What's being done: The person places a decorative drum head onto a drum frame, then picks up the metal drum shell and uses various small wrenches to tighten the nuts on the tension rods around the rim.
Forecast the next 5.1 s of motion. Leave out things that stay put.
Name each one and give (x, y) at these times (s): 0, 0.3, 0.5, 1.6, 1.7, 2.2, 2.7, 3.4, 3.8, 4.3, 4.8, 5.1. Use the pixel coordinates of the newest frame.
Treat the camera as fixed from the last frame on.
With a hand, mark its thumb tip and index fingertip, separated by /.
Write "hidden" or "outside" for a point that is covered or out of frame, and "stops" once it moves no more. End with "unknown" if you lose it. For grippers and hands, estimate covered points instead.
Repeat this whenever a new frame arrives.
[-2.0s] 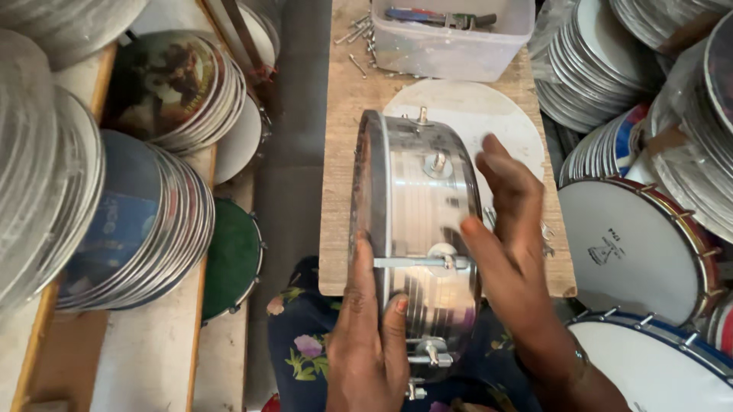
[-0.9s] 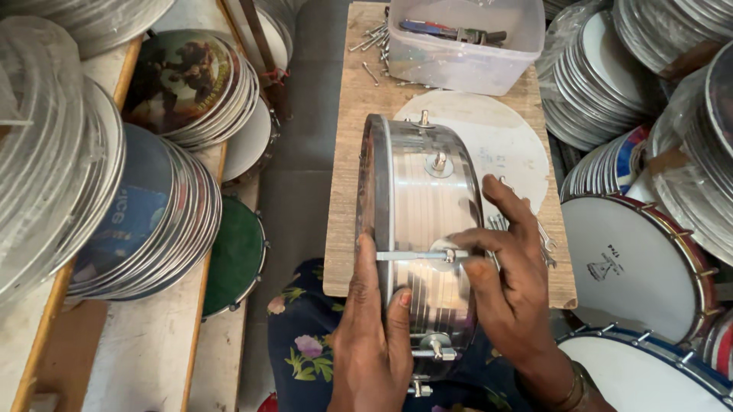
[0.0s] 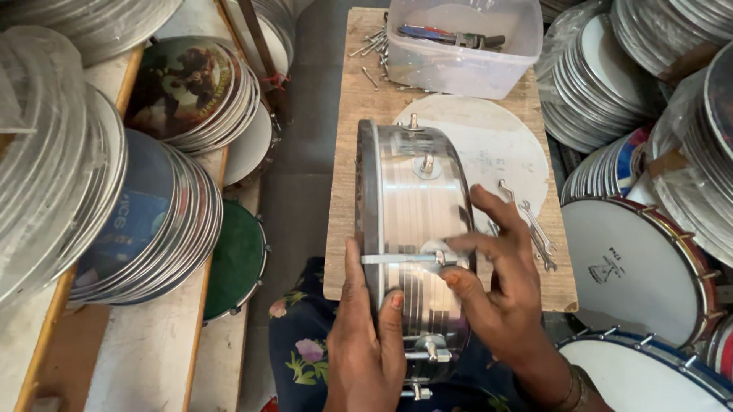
shiny metal drum: (415, 243) (412, 241) (411, 241) (396, 245) (396, 242) (401, 240) (402, 244) (403, 234) (402, 232) (388, 239) (352, 272) (370, 256)
left hand: (391, 292)/(344, 243) (391, 293)/(344, 243) (388, 294)/(341, 244) (368, 222)/(320, 171) (357, 225)/(319, 176) (360, 228)/(327, 178) (359, 227)/(328, 177) (358, 227)/(327, 177) (357, 229)/(327, 181) (356, 221)/(326, 166) (317, 300)/(290, 242) (345, 329)/(305, 267)
right hand: (446, 264)/(454, 240) (449, 257)/(449, 242) (448, 263)/(449, 242) (417, 252)/(418, 235) (423, 253)/(420, 234) (428, 250)/(427, 235) (433, 359)/(440, 333) (433, 351)/(443, 343) (433, 348)/(444, 335) (460, 263)/(442, 264) (417, 272)/(397, 277) (422, 242)/(398, 245)

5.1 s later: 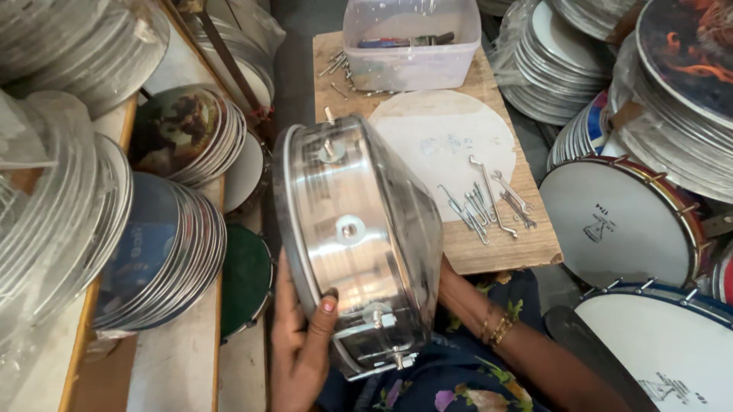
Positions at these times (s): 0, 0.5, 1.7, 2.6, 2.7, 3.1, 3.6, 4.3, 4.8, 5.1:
shiny metal drum: (357, 240) (338, 205) (350, 193) (353, 200) (356, 203) (345, 211) (334, 214) (327, 220) (327, 218) (336, 216)
hooked metal tension rod: hidden hidden (492, 217) (490, 197) (482, 188) (414, 194) (328, 208) (386, 199) (350, 208) (349, 208)
left hand: (326, 295)/(288, 249) (340, 259)/(294, 227) (331, 244)/(299, 228) (333, 241)/(295, 207) (337, 241)/(298, 207) (336, 239)/(294, 199) (333, 242)/(287, 203) (329, 253)/(282, 213) (336, 248)/(280, 210) (333, 247)/(285, 208)
right hand: (413, 225)/(391, 231) (415, 174)/(396, 180) (480, 247)/(492, 241) (484, 198)/(485, 193) (487, 183)/(487, 177) (435, 196)/(434, 170) (341, 223)/(323, 196) (412, 190)/(417, 176) (384, 199)/(380, 188) (380, 198)/(382, 182)

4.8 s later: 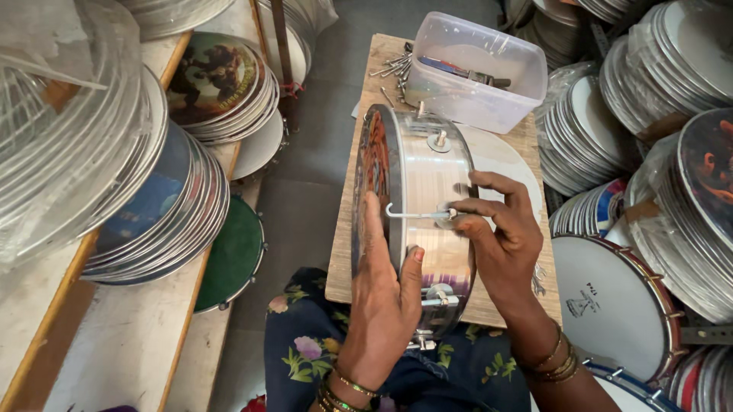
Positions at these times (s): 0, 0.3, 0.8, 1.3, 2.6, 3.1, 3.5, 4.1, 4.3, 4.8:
right hand: (460, 217)/(459, 205) (457, 215)/(464, 200) (434, 225)/(439, 211) (435, 219)/(434, 209) (462, 225)/(458, 210) (457, 227)/(462, 208) (459, 223)/(457, 206) (454, 227)/(453, 211) (460, 232)/(461, 201) (465, 227)/(464, 214)

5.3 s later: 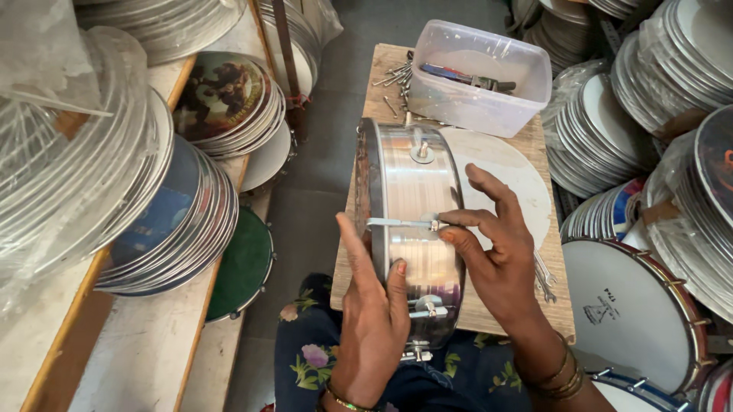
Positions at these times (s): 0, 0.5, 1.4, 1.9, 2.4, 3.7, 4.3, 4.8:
left hand: (396, 265)/(337, 220) (399, 265)/(356, 213) (408, 264)/(367, 211) (406, 268)/(367, 215) (401, 268)/(360, 219) (403, 265)/(355, 216) (405, 269)/(367, 218) (405, 270)/(366, 217)
right hand: (442, 234)/(443, 216) (442, 236)/(442, 219) (457, 212)/(481, 159) (453, 208)/(482, 156) (451, 234)/(450, 224) (451, 235)/(453, 217) (451, 229)/(447, 218) (447, 233)/(448, 220)

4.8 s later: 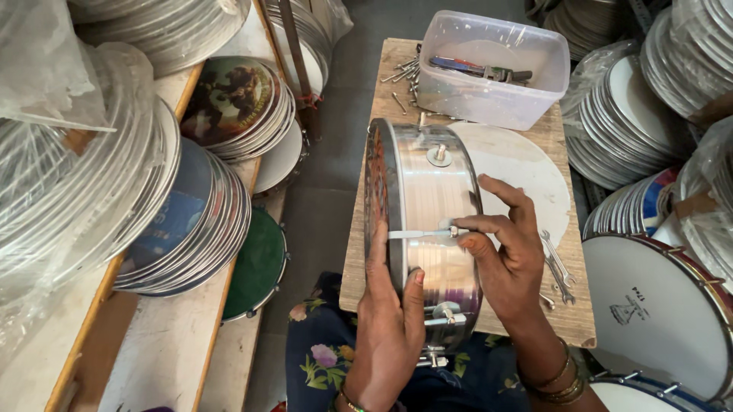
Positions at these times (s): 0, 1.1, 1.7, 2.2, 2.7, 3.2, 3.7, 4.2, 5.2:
shiny metal drum: (425, 237) (428, 236) (432, 240) (431, 233) (439, 230) (427, 226) (431, 228) (435, 237) (425, 248)
hooked metal tension rod: (426, 233) (424, 229) (426, 234) (430, 230) (435, 229) (428, 227) (439, 222) (434, 222) (417, 249)
left hand: (416, 275)/(376, 221) (415, 268)/(378, 218) (418, 271)/(380, 221) (419, 269)/(379, 219) (416, 255)/(387, 206) (409, 267)/(380, 212) (449, 309)/(393, 208) (431, 263)/(388, 202) (405, 279)/(364, 221)
right hand: (459, 237)/(461, 223) (461, 231)/(462, 218) (462, 239)/(465, 227) (468, 260)/(475, 241) (446, 330)/(459, 314) (458, 314)/(463, 303) (457, 306)/(460, 297) (486, 290)/(476, 268) (455, 246)/(449, 235)

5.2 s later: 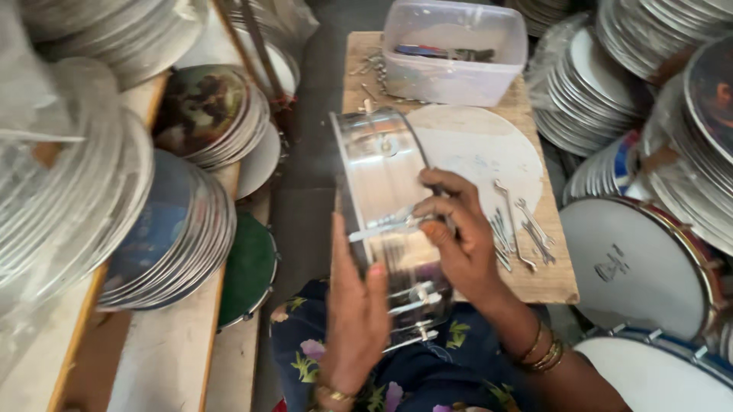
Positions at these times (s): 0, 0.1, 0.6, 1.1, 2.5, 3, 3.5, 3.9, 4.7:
shiny metal drum: (392, 227) (393, 225) (385, 241) (391, 239) (399, 256) (393, 260) (386, 257) (393, 255) (403, 250)
hooked metal tension rod: (386, 229) (386, 247) (381, 325) (398, 333) (413, 338) (411, 344) (402, 339) (407, 343) (413, 342)
hooked metal tension rod: hidden hidden hidden (497, 226) (445, 235) (422, 236) (398, 235) (385, 240) (401, 241)
left hand: (373, 258)/(328, 206) (354, 258)/(314, 205) (348, 248)/(309, 213) (359, 256)/(319, 220) (376, 263)/(343, 220) (375, 269)/(337, 225) (367, 266)/(329, 225) (378, 271)/(329, 225) (385, 268)/(335, 220)
right hand: (421, 222)/(417, 212) (424, 245)/(421, 233) (518, 212)/(518, 195) (489, 236)/(491, 229) (457, 255)/(467, 219) (419, 249)/(419, 221) (437, 255)/(436, 233) (428, 254)/(426, 239) (443, 256)/(446, 229)

